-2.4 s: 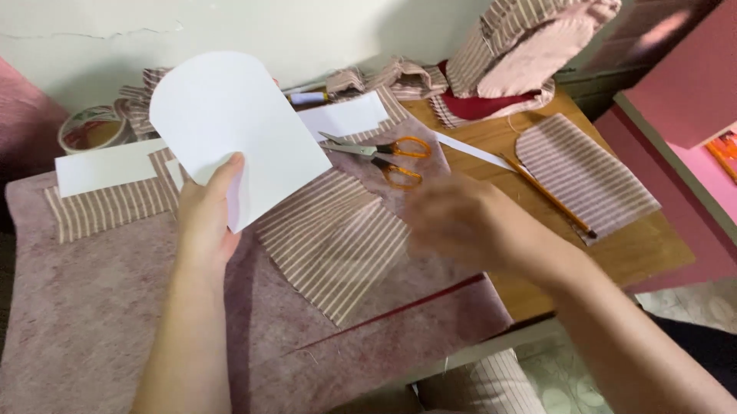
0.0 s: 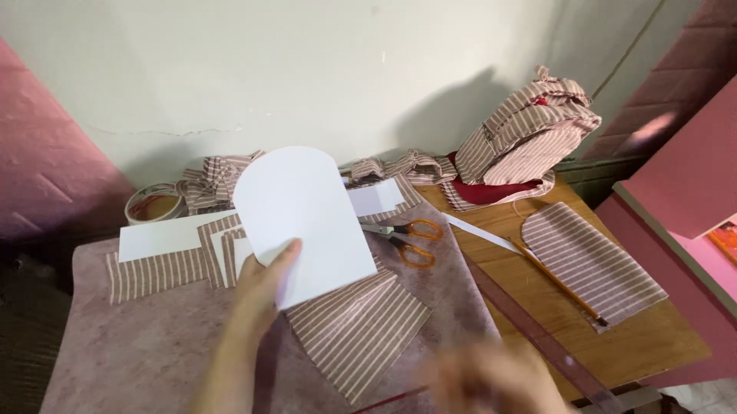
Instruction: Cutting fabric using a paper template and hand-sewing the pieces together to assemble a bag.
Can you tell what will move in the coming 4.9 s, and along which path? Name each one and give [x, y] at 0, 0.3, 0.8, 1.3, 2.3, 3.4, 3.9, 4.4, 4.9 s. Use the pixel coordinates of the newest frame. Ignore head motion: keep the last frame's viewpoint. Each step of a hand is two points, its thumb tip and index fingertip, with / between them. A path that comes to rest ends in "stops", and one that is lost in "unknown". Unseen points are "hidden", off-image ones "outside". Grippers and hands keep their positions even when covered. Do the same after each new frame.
arched white paper template: [302, 224] [337, 239] [494, 205] [411, 258] [536, 304] [582, 314] [605, 289] [405, 327] [431, 314]
arched white paper template: [302, 224] [335, 239] [327, 229] [319, 229] [488, 301] [530, 326] [534, 308] [340, 341] [345, 348]
arched striped fabric piece: [359, 334] [359, 334] [359, 334] [359, 334] [359, 334] [379, 294] [383, 315] [375, 374] [375, 374]
left hand: [303, 244]/[270, 254] [336, 266]/[322, 258] [316, 243]/[307, 274] [321, 246]/[309, 267] [260, 248]/[293, 229] [397, 363]/[391, 341] [381, 399]/[386, 372] [299, 335]/[315, 331] [330, 353]/[314, 366]
right hand: [445, 339]/[422, 340] [396, 277]/[402, 252] [518, 228]/[515, 225] [451, 262]/[451, 264] [563, 295]/[563, 282] [603, 303]/[606, 277] [648, 289]/[650, 267] [436, 316]/[433, 294] [457, 307]/[456, 290]

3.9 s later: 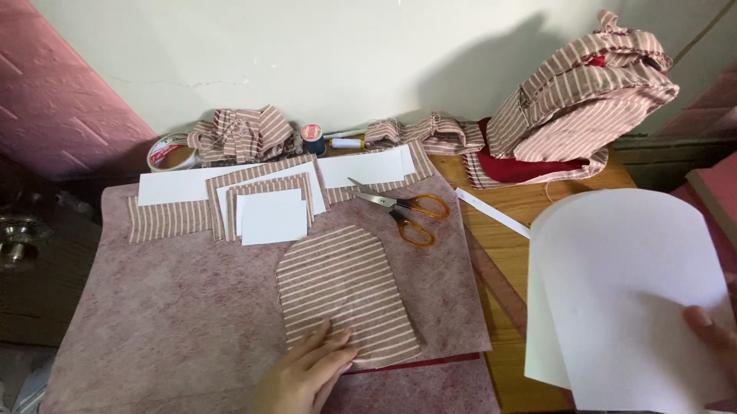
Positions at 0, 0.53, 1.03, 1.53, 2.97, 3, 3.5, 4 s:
arched white paper template: [636, 299] [377, 309] [408, 300] [355, 312] [264, 302] [247, 302] [301, 315] [350, 320]
arched white paper template: [546, 305] [309, 312] [326, 315] [344, 314] [265, 302] [248, 302] [302, 315] [350, 320]
arched striped fabric piece: [346, 297] [284, 370] stops
arched striped fabric piece: [624, 261] [624, 261] [624, 261] [624, 261] [555, 247] [553, 246] [379, 308] [374, 252]
left hand: [348, 370]/[357, 347] [270, 299]/[298, 295] [309, 318]/[295, 326] [327, 322]/[289, 299] [236, 321]/[210, 300] [220, 322]/[200, 301] [255, 324]/[244, 297] [328, 321]/[278, 298]
right hand: [690, 310]/[704, 284] [411, 303]/[416, 279] [435, 298]/[442, 279] [539, 257]/[535, 243] unknown

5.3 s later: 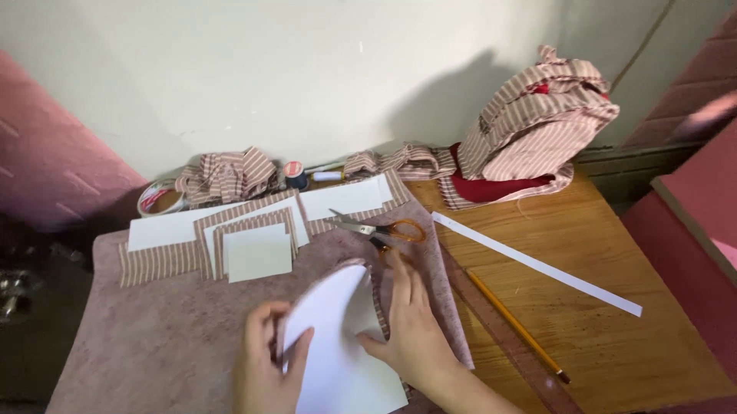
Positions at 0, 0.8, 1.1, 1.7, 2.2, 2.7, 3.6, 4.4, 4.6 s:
orange-handled scissors: [380, 231] [380, 231] [380, 231] [380, 231] [380, 231] [380, 231] [380, 231] [513, 271] [498, 283]
arched white paper template: [340, 343] [653, 306] [607, 284] [587, 278] stops
arched white paper template: [340, 343] [644, 308] [602, 286] [581, 278] stops
arched striped fabric piece: [371, 293] [625, 353] [656, 230] [629, 273] stops
arched striped fabric piece: [375, 297] [722, 244] [645, 236] [632, 271] stops
orange pencil: [517, 325] [517, 325] [517, 325] [517, 325] [499, 325] [530, 337] [474, 277] stops
translucent pink ruler: [507, 334] [507, 334] [507, 334] [507, 334] [482, 301] [505, 320] [460, 281] [442, 277] [442, 277]
left hand: [308, 335]/[286, 309] [448, 399]/[446, 382] [438, 396]/[453, 350] [371, 383]/[385, 358] [379, 372]/[391, 350] [377, 370]/[392, 354] stops
right hand: [357, 340]/[393, 261] [679, 278]/[684, 284] [618, 254]/[634, 267] [511, 320]/[535, 290] [500, 344]/[522, 334] [500, 328]/[528, 348] [456, 239]/[466, 240] [505, 289]/[517, 291] [495, 294]/[514, 297]

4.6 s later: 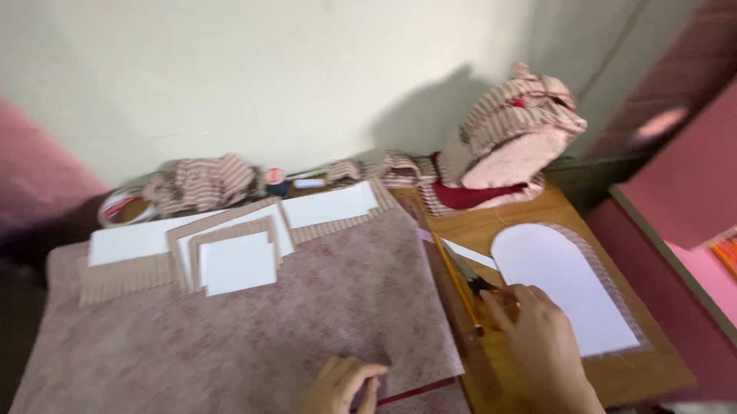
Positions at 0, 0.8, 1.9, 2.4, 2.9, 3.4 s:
needle with white thread: hidden hidden hidden hidden [348, 159] [360, 142]
left hand: [372, 378]/[382, 370] [318, 297]/[329, 286] [324, 275]/[333, 276] stops
right hand: [482, 298]/[498, 301] [382, 333]/[384, 295] [367, 147]/[370, 149] [356, 162]/[353, 168] [355, 167]/[353, 166] [362, 154]/[361, 143]

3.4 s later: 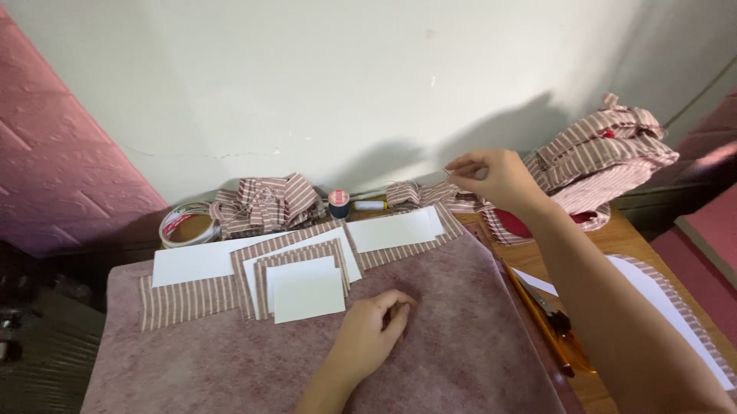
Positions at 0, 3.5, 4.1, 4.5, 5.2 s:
small white paper rectangle: [307, 290] [307, 290] [311, 291] [387, 315] [389, 314]
needle with white thread: [447, 170] hidden [345, 239] hidden hidden
left hand: [407, 309]/[416, 306] [264, 273]/[254, 276] [273, 279]/[262, 276] [263, 270]/[255, 267] [263, 266]/[262, 277]
right hand: [450, 183]/[446, 171] [506, 396]/[506, 399] [325, 309]/[352, 270] [403, 325]/[413, 288] [315, 287]/[325, 254]

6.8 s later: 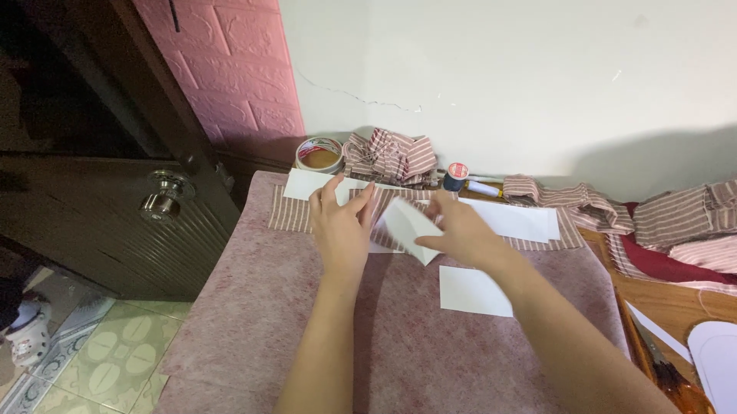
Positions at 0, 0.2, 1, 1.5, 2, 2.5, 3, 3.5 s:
small white paper rectangle: [412, 230] [446, 228] [584, 240] outside [723, 223] [735, 263] [678, 331] outside
small striped fabric rectangle: [385, 224] [393, 224] [566, 183] outside [725, 222] outside [714, 292] outside
needle with white thread: hidden hidden [709, 192] outside hidden hidden hidden hidden
left hand: [369, 200]/[373, 187] [377, 199]/[382, 179] [547, 175]/[533, 162] outside/[727, 190] [709, 188]/[673, 143] [716, 237]/[689, 196] [735, 305]/[698, 285] outside/[697, 257]
right hand: [417, 245]/[430, 216] [454, 237]/[472, 215] [609, 235]/[686, 232] outside/[696, 177] outside outside [706, 310]/outside outside

